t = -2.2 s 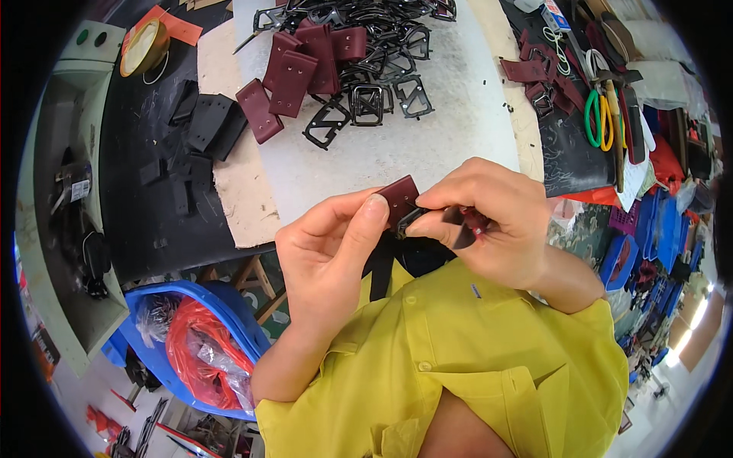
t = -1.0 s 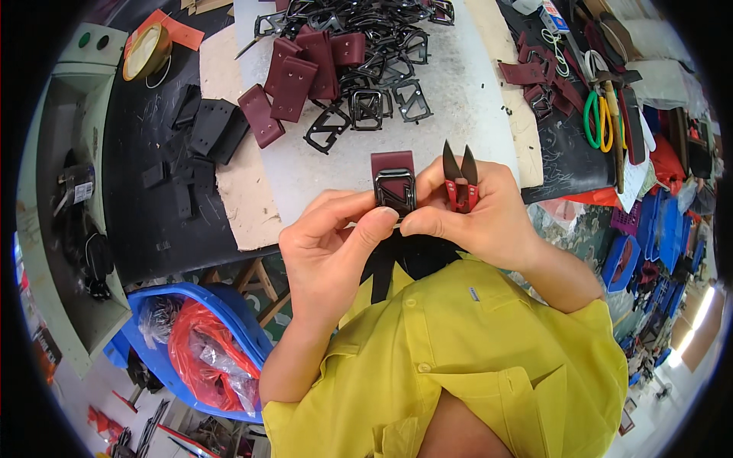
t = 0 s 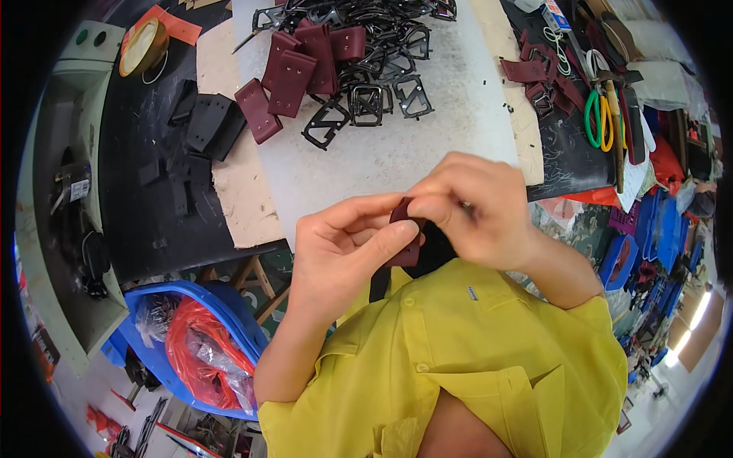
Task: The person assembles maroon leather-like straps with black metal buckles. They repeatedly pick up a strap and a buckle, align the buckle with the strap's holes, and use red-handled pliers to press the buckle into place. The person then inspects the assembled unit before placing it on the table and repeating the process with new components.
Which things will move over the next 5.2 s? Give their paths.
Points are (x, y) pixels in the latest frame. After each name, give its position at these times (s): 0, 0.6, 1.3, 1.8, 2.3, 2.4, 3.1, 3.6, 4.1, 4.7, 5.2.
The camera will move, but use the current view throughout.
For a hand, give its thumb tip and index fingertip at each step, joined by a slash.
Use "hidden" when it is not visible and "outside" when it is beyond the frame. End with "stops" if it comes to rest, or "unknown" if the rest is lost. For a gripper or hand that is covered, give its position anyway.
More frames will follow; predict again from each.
red-handled snips: (467, 210) (449, 199) (432, 203) (438, 203) (436, 189) (432, 193) (441, 185) (446, 193) (426, 195) (438, 197) (569, 73)
maroon leather strap: (403, 232) (387, 227) (375, 208) (400, 192) (393, 204) (398, 213) (407, 202) (395, 188) (388, 162) (408, 178) (557, 66)
left hand: (403, 223)/(405, 203) (382, 215)/(386, 209) (371, 202)/(372, 184) (386, 196)/(380, 179) (378, 213)/(376, 190) (382, 216)/(381, 196) (385, 207)/(381, 197) (366, 194)/(367, 181) (353, 180)/(361, 157) (368, 202)/(359, 173) (321, 139)/(305, 125)
right hand: (417, 204)/(419, 190) (438, 220)/(425, 185) (440, 228)/(430, 196) (425, 225)/(423, 198) (420, 200)/(414, 182) (424, 213)/(407, 193) (438, 198)/(416, 165) (453, 209)/(446, 181) (438, 207)/(446, 182) (438, 198)/(432, 196) (547, 62)/(550, 49)

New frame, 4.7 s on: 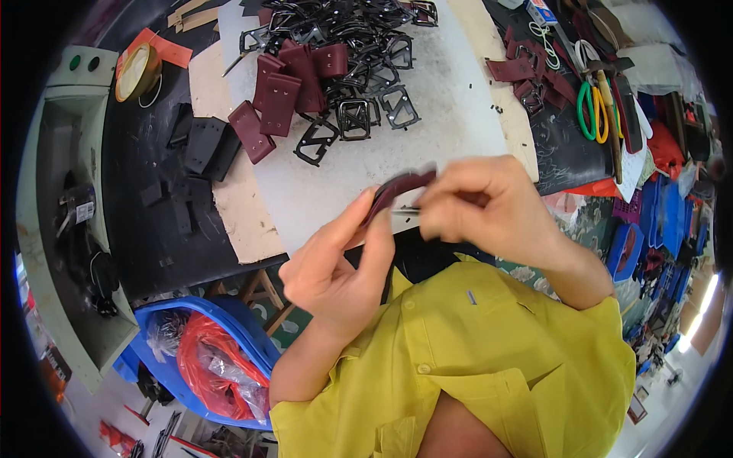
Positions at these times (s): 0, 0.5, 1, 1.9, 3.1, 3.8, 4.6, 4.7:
red-handled snips: (429, 206) (557, 68) (445, 163) (475, 172) (467, 207) (458, 184) (421, 220) (419, 215)
maroon leather strap: (399, 189) (544, 62) hidden hidden hidden hidden hidden hidden
black metal buckle: (317, 141) (317, 141) (362, 182) (390, 187) (407, 151) (391, 183) (355, 226) (358, 224)
maroon leather strap: (279, 105) (279, 105) (279, 105) (279, 105) (279, 105) (342, 192) stops
left hand: (362, 215)/(349, 189) (313, 156)/(296, 144) (354, 183)/(342, 156) (382, 197)/(372, 166) (299, 153)/(287, 143) (324, 193)/(306, 186) (307, 211)/(308, 187) (305, 208)/(311, 183)
right hand: (429, 207)/(424, 205) (533, 59)/(536, 45) (389, 179)/(394, 159) (419, 186)/(416, 165) (426, 175)/(411, 158) (405, 199)/(397, 182) (381, 228)/(362, 220) (384, 240)/(367, 229)

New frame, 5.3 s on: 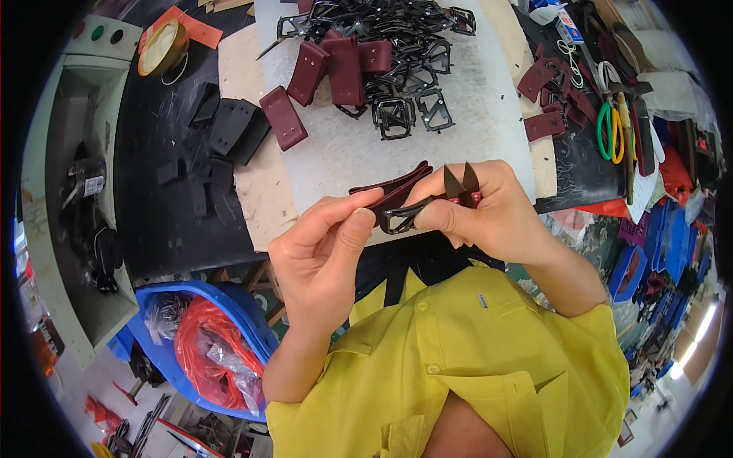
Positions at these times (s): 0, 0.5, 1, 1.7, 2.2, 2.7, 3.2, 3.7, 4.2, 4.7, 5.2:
red-handled snips: (463, 189) (467, 182) (478, 185) (473, 219) (469, 204) (476, 196) (465, 217) (482, 192) (491, 221) (474, 210) (450, 214)
black metal buckle: (403, 218) (412, 214) (424, 206) (422, 223) (425, 229) (412, 210) (418, 211) hidden hidden hidden hidden
maroon leather strap: (392, 197) (399, 199) (407, 195) (409, 208) (419, 218) (412, 199) (419, 199) (413, 223) (432, 220) (424, 246) (400, 235)
maroon leather strap: (389, 181) (391, 183) (401, 177) (389, 160) stops
left hand: (365, 214)/(369, 190) (375, 211)/(385, 193) (400, 220)/(399, 193) (385, 203)/(397, 198) (423, 245)/(411, 207) (404, 233)/(392, 195) (410, 234)/(394, 201) (393, 233)/(396, 209) (428, 233)/(418, 191) (417, 237)/(415, 222) (389, 225)/(389, 215)
right hand: (419, 215)/(412, 207) (429, 207)/(419, 206) (435, 208)/(432, 194) (421, 233)/(440, 211) (423, 233)/(441, 214) (423, 229)/(439, 210) (425, 236)/(434, 227) (435, 217)/(428, 198) (435, 206)/(442, 209) (426, 212)/(428, 206) (457, 226)/(442, 203)

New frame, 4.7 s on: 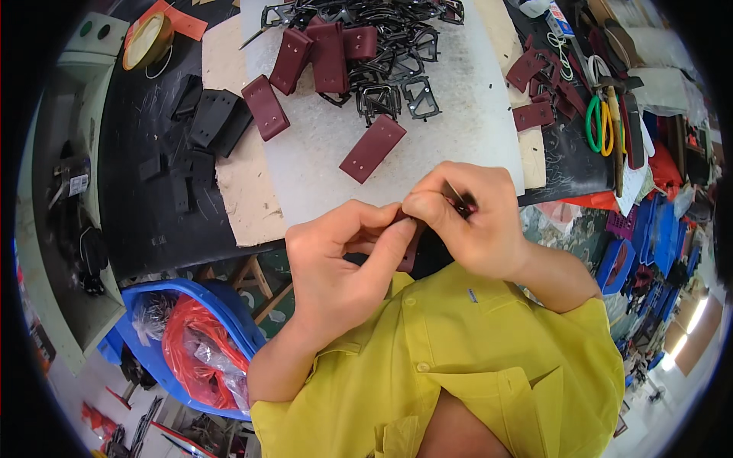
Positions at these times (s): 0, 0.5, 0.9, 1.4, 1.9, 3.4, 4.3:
red-handled snips: (460, 200) (436, 204) (435, 199) (402, 225) (449, 168) (435, 192) (464, 202)
maroon leather strap: (409, 238) (384, 226) (380, 209) (393, 200) (374, 173) (380, 197) (381, 182)
left hand: (402, 228)/(400, 213) (373, 217)/(373, 206) (360, 206)/(357, 192) (372, 198)/(370, 190) (358, 193)/(342, 167) (364, 215)/(352, 187) (357, 195)/(351, 161)
right hand: (411, 203)/(412, 196) (443, 217)/(427, 193) (441, 211)/(425, 182) (425, 230)/(410, 214) (400, 187)/(390, 163) (444, 202)/(443, 179) (438, 211)/(431, 209)

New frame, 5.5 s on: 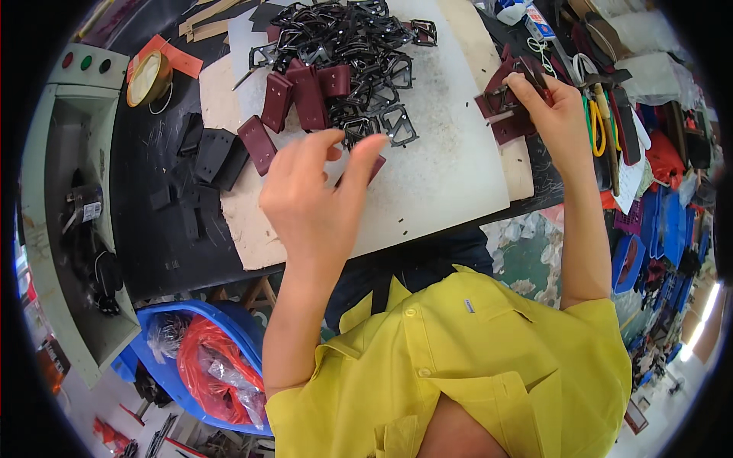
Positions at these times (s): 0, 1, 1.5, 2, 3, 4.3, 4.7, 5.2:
red-handled snips: (536, 82) (445, 193) (449, 214) (447, 163) (446, 278) (464, 207) (473, 204) (452, 250)
maroon leather strap: (373, 169) (373, 169) (373, 169) (373, 169) (373, 169) (402, 228) (405, 212) (394, 226)
black metal buckle: (362, 132) (367, 184) (376, 193) (378, 193) (403, 213) (422, 241) (412, 230) (408, 241)
left hand: (375, 147)/(346, 138) (360, 177)/(351, 158) (378, 197)/(370, 174) (373, 196)/(352, 174) (374, 254)/(361, 231) (374, 243)/(386, 218) (402, 259)/(378, 213) (373, 231)/(388, 215)
right hand: (513, 81)/(511, 83) (392, 188)/(397, 168) (409, 198)/(404, 182) (404, 192)/(408, 188) (428, 242)/(416, 226) (425, 237)/(417, 226) (420, 231)/(429, 215) (420, 241)/(422, 222)

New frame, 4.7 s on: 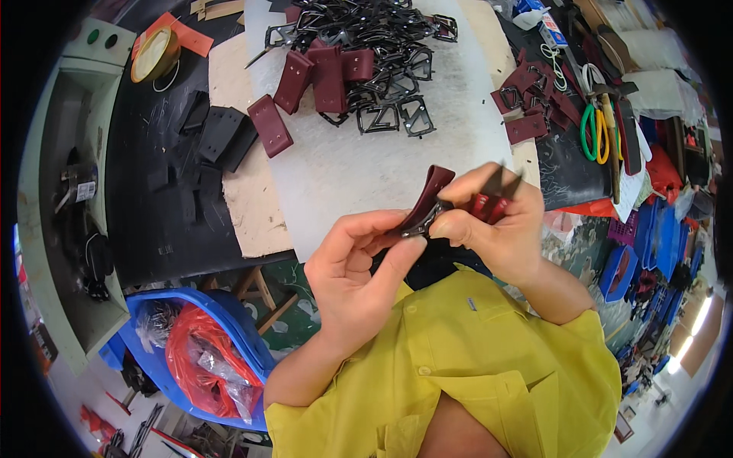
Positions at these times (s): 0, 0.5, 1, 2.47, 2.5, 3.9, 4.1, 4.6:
red-handled snips: (493, 197) (466, 244) (474, 208) (462, 225) (463, 225) (460, 215) (461, 202) (445, 203)
maroon leather strap: (421, 203) (410, 215) (414, 222) (415, 214) (416, 213) (405, 243) (406, 244) (384, 235)
left hand: (417, 250)/(395, 201) (389, 219)/(403, 205) (406, 241)/(405, 211) (407, 245)/(404, 230) (407, 246)/(405, 230) (405, 233)/(403, 220) (403, 235)/(406, 228) (379, 223)/(382, 218)
right hand: (439, 222)/(448, 206) (434, 234)/(438, 214) (424, 240)/(432, 219) (420, 253)/(431, 238) (421, 254)/(432, 238) (415, 211)/(414, 209) (414, 214)/(416, 215) (445, 220)/(433, 178)

